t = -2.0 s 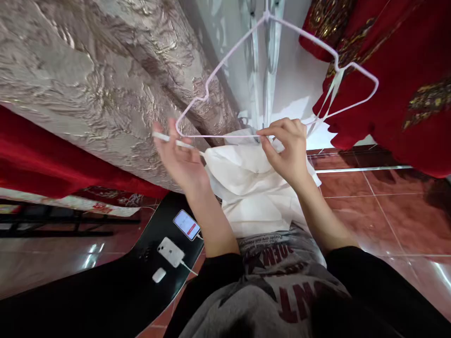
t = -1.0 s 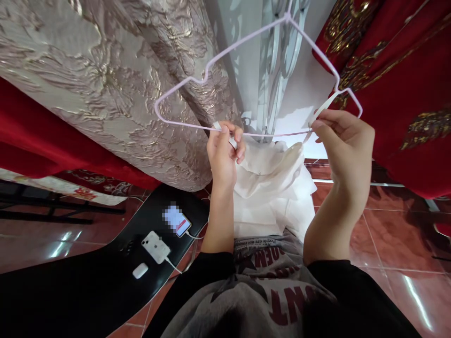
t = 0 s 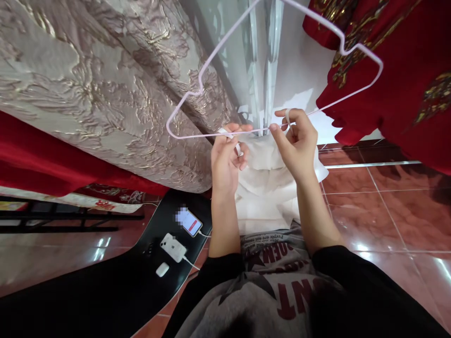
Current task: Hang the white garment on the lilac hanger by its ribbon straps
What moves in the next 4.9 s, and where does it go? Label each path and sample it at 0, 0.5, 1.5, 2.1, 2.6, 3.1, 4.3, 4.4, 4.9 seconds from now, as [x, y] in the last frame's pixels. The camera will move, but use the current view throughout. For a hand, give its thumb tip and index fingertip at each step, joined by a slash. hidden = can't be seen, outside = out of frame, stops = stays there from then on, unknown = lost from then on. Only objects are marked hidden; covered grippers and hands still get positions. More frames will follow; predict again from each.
lilac wire hanger: [273, 75] [286, 64] [268, 72] [260, 70] [269, 72] [266, 78] [247, 81] [238, 82] [247, 77]
white garment with ribbon straps: [271, 183] [256, 180] [261, 182] [275, 181] [270, 183] [259, 182] [261, 183] stops
left hand: [240, 137]/[238, 130] [150, 126]/[147, 117] [190, 112]/[200, 111] [184, 119]/[196, 123] [190, 121]/[201, 122] [180, 133]/[149, 131] [208, 121]/[213, 124] [204, 120]/[208, 123] [206, 118]/[208, 122]
right hand: [275, 124]/[276, 114] [285, 122]/[292, 109] [297, 126]/[277, 112] [378, 64]/[376, 49] [355, 66]/[379, 26] [266, 137]/[261, 132] [311, 128]/[323, 100] [311, 128]/[324, 101] [318, 113]/[315, 110]

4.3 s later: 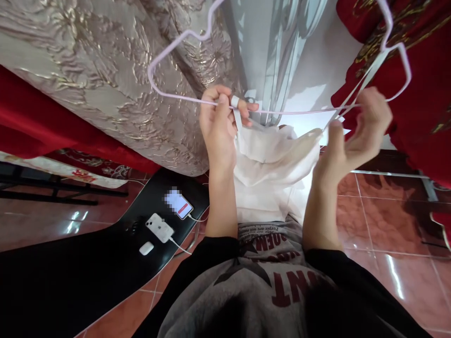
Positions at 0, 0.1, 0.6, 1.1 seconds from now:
lilac wire hanger: [283, 52] [271, 52] [282, 47] [291, 46]
white garment with ribbon straps: [271, 173] [272, 173] [273, 175] [280, 170]
right hand: [336, 122]/[359, 92] [331, 124]/[352, 95] [347, 106]/[345, 102] unknown

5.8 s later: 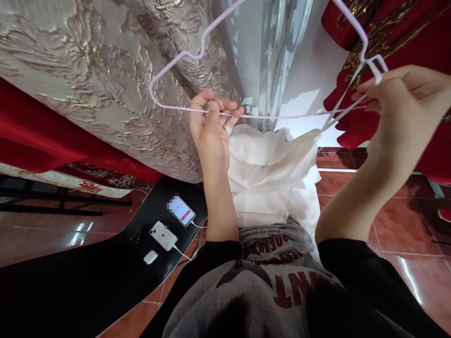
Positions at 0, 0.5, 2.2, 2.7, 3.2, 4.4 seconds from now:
lilac wire hanger: [276, 58] [276, 62] [304, 60] [291, 65] [283, 57] [298, 69]
left hand: [215, 99]/[213, 98] [220, 102]/[215, 101] [185, 112]/[146, 51] unknown

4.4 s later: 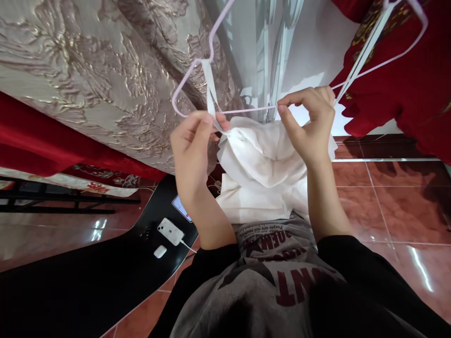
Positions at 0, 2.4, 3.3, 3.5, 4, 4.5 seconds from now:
lilac wire hanger: [296, 49] [293, 46] [291, 46] [290, 43] [278, 44] [285, 43]
white garment with ribbon straps: [266, 171] [273, 169] [266, 172] [265, 171] [283, 167] [271, 171]
left hand: [212, 112]/[227, 119] [210, 101]/[218, 102] [112, 53]/[150, 55] [165, 97]/[189, 96] [165, 104]/[185, 108] [191, 105]/[207, 106]
right hand: [278, 109]/[278, 112] [415, 59]/[391, 56] [283, 112]/[286, 95] [279, 119]/[284, 94] [410, 63]/[429, 35] [342, 62]/[344, 15]

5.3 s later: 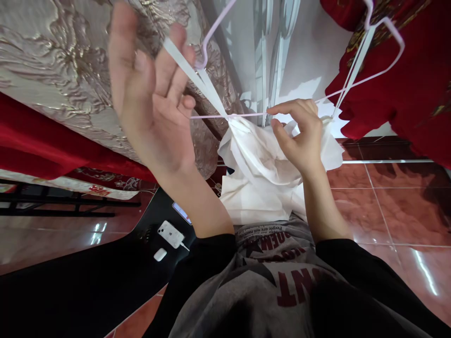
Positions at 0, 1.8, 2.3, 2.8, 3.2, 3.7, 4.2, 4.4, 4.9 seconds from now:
lilac wire hanger: [289, 54] [285, 49] [300, 53] [298, 53] [303, 47] [290, 51] [283, 49] [271, 51] [283, 50]
white garment with ribbon straps: [268, 169] [273, 167] [265, 171] [261, 172] [264, 172] [278, 170] [271, 172] [265, 172] [265, 172]
left hand: [146, 62]/[156, 32] [192, 107]/[202, 111] [199, 127]/[190, 107] unknown

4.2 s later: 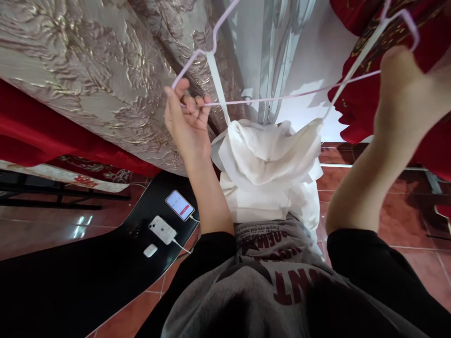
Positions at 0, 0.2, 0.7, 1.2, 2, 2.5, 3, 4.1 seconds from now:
lilac wire hanger: [296, 45] [284, 45] [297, 45] [293, 47] [289, 51] [302, 51] [318, 50] [330, 58]
white garment with ribbon straps: [272, 171] [267, 171] [268, 171] [262, 172] [270, 171] [278, 170] [273, 171] [271, 171]
left hand: [161, 91]/[181, 83] [163, 104]/[169, 92] [231, 92]/[227, 79] [145, 102]/[133, 78] [209, 97]/[222, 93] [211, 93]/[223, 92] [215, 95]/[230, 92] [188, 74]/[194, 75]

